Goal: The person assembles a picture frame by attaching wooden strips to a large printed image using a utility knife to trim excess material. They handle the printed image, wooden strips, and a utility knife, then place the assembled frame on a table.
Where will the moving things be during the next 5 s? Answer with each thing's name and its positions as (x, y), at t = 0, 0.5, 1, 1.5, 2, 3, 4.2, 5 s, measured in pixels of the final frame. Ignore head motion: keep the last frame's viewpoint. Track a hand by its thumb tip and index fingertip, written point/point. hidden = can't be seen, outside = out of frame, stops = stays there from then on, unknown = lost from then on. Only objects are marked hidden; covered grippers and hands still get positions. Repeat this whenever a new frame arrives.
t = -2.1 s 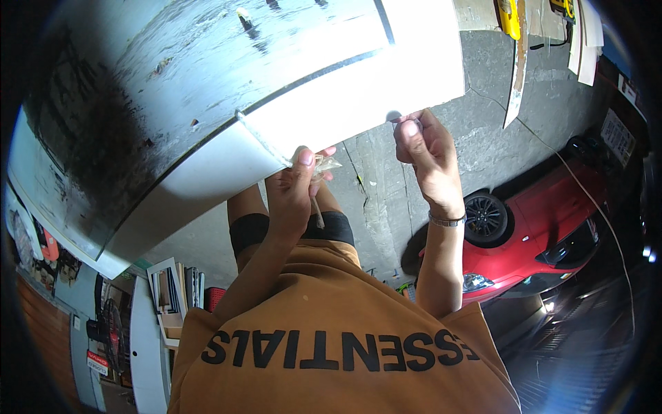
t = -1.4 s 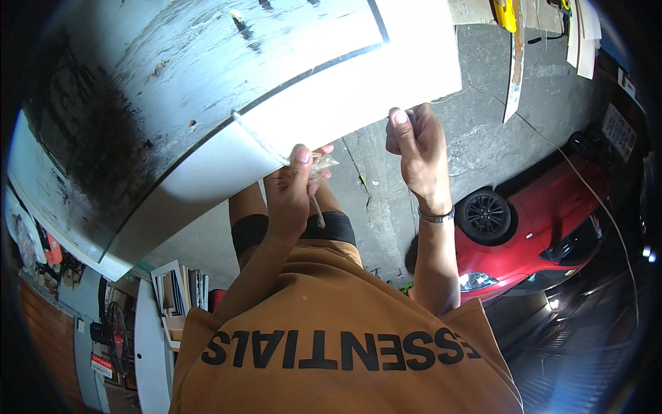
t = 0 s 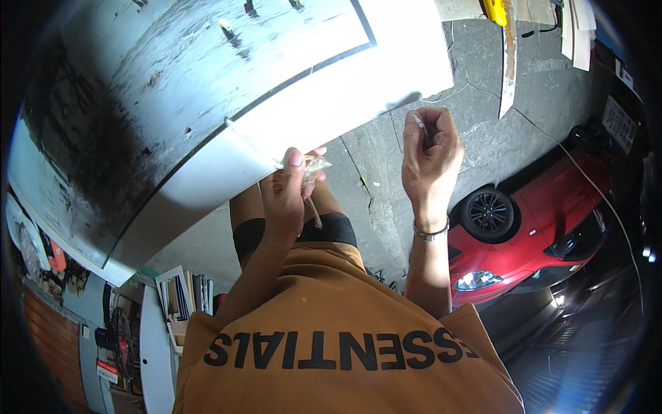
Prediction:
crumpled bunch of tape strips: (312, 166) (306, 169) (311, 187) (347, 202) (332, 316) (169, 390) hidden hidden
left hand: (294, 151)/(311, 149) (283, 152)/(310, 155) (290, 168)/(310, 176) (347, 205)/(351, 200) (260, 249)/(319, 275) (142, 376)/(160, 393) (132, 409)/(51, 288) (186, 279)/(241, 273)
right hand: (410, 117)/(415, 122) (482, 119)/(490, 121) (517, 124)/(521, 129) (424, 188)/(435, 178) (335, 361)/(337, 364) (181, 385)/(172, 384) (119, 396)/(40, 306) unknown

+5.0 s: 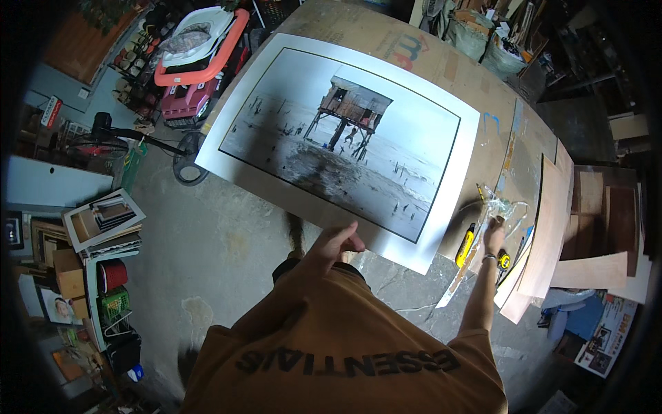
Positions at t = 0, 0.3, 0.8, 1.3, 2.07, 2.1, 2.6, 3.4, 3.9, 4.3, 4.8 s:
long narrow plywood strip: (553, 243) (553, 243) (553, 243) (553, 243) (528, 300) (529, 301) (549, 304) (553, 303) (606, 312) (608, 326) (593, 303)
wide pale plywood sheet: (546, 228) (546, 228) (546, 228) (546, 228) (546, 228) (546, 228) (545, 236) (547, 228) (547, 223) (544, 235) (523, 244)
left hand: (355, 224)/(361, 241) (312, 224)/(325, 238) (314, 229)/(322, 240) (363, 257)/(366, 267) (483, 303)/(479, 305) (488, 302)/(483, 304) (532, 260)/(526, 257) (538, 236)/(534, 227) (528, 228)/(529, 218) (519, 256)/(521, 245) (503, 257)/(503, 249)
right hand: (494, 218)/(496, 218) (498, 223)/(504, 220) (454, 283)/(450, 290) (409, 355)/(402, 355) (506, 312)/(502, 309) (506, 312)/(503, 310) (521, 318)/(519, 314) (530, 313)/(529, 309) (553, 361)/(547, 361) (547, 385)/(547, 380) (552, 373)/(554, 363)

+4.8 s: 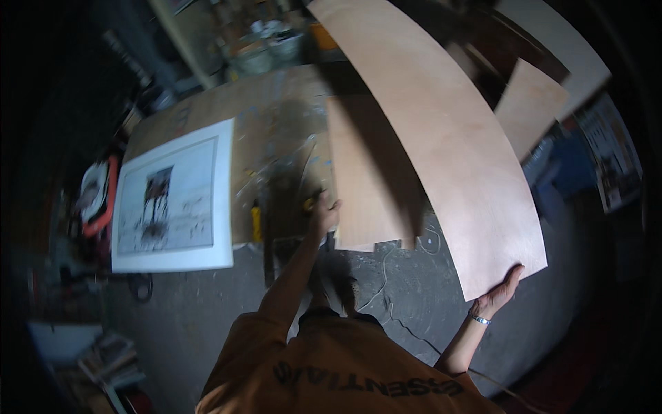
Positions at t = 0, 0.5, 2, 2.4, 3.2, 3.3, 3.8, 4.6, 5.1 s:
long narrow plywood strip: (440, 129) (198, 197) (141, 409) (135, 411) outside outside (151, 412) (163, 403) (165, 408)
left hand: (337, 200)/(331, 193) (161, 267)/(178, 245) (182, 409)/(185, 406) (170, 413)/(172, 406) (166, 410)/(166, 406) (155, 408)/(156, 404) (158, 407)/(158, 402) (173, 412)/(175, 408) (162, 411)/(164, 407)
right hand: (522, 267)/(516, 251) (410, 228)/(391, 208) (126, 358)/(130, 355) (125, 377)/(126, 374) (132, 396)/(132, 394) (133, 398)/(133, 397) (141, 392)/(142, 391) (149, 370)/(151, 369) (139, 377)/(141, 376)

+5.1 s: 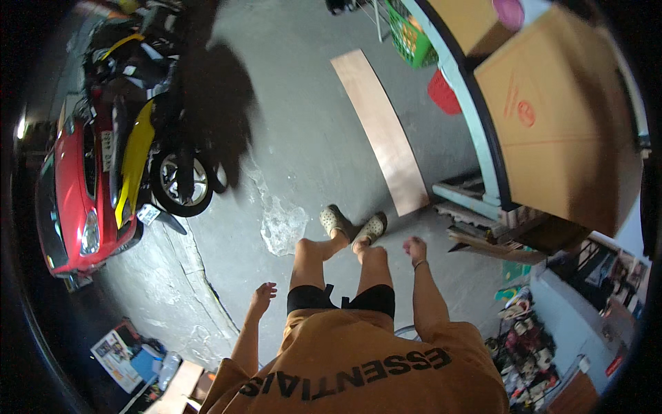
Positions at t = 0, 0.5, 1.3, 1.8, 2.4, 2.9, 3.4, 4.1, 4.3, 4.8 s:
left hand: (269, 283)/(276, 285) (272, 312)/(281, 309) (282, 355)/(288, 351) (273, 367)/(273, 360) outside outside outside outside outside outside
right hand: (410, 236)/(407, 238) (373, 231)/(378, 240) (216, 266)/(219, 266) (192, 336)/(192, 330) (225, 402)/(224, 398) (226, 407)/(224, 406) (224, 405)/(221, 403) (222, 405)/(218, 401) (222, 407)/(219, 402) (218, 401)/(218, 400)

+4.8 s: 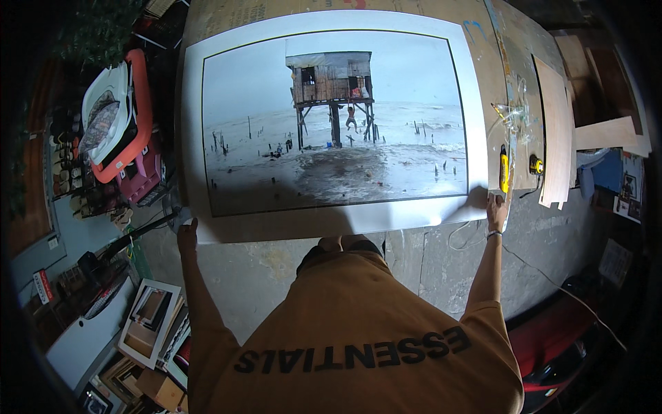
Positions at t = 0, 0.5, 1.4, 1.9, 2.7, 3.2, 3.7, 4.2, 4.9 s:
large clear glass sheet: hidden (337, 125) (321, 122) (317, 125) (332, 116) (321, 124) (264, 78) outside outside
left hand: (194, 217)/(190, 224) (191, 219)/(192, 226) (167, 230)/(170, 226) (158, 219)/(161, 217) (159, 220)/(161, 215) (120, 220)/(131, 211) (78, 180)/(76, 163) unknown
right hand: (491, 198)/(492, 198) (495, 194)/(491, 201) (506, 204)/(505, 202) (517, 210)/(511, 206) (544, 203)/(530, 196) (557, 196)/(542, 185) (622, 171)/(602, 128) unknown

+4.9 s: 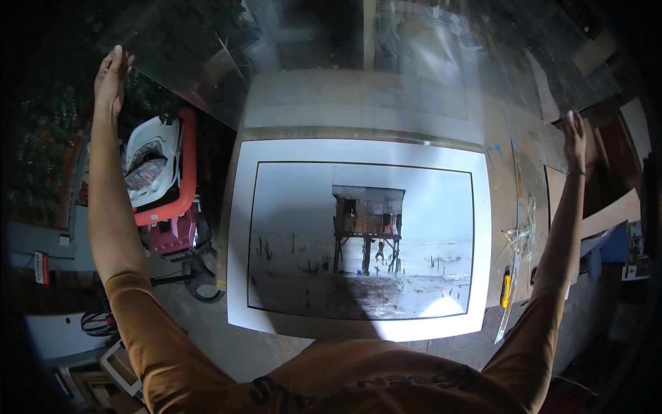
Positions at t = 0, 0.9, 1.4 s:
large clear glass sheet: (357, 57) (352, 43) (352, 51)
left hand: (119, 47)/(121, 50) outside outside
right hand: (571, 110)/(570, 107) (551, 107)/(549, 109) (556, 111)/(543, 113)

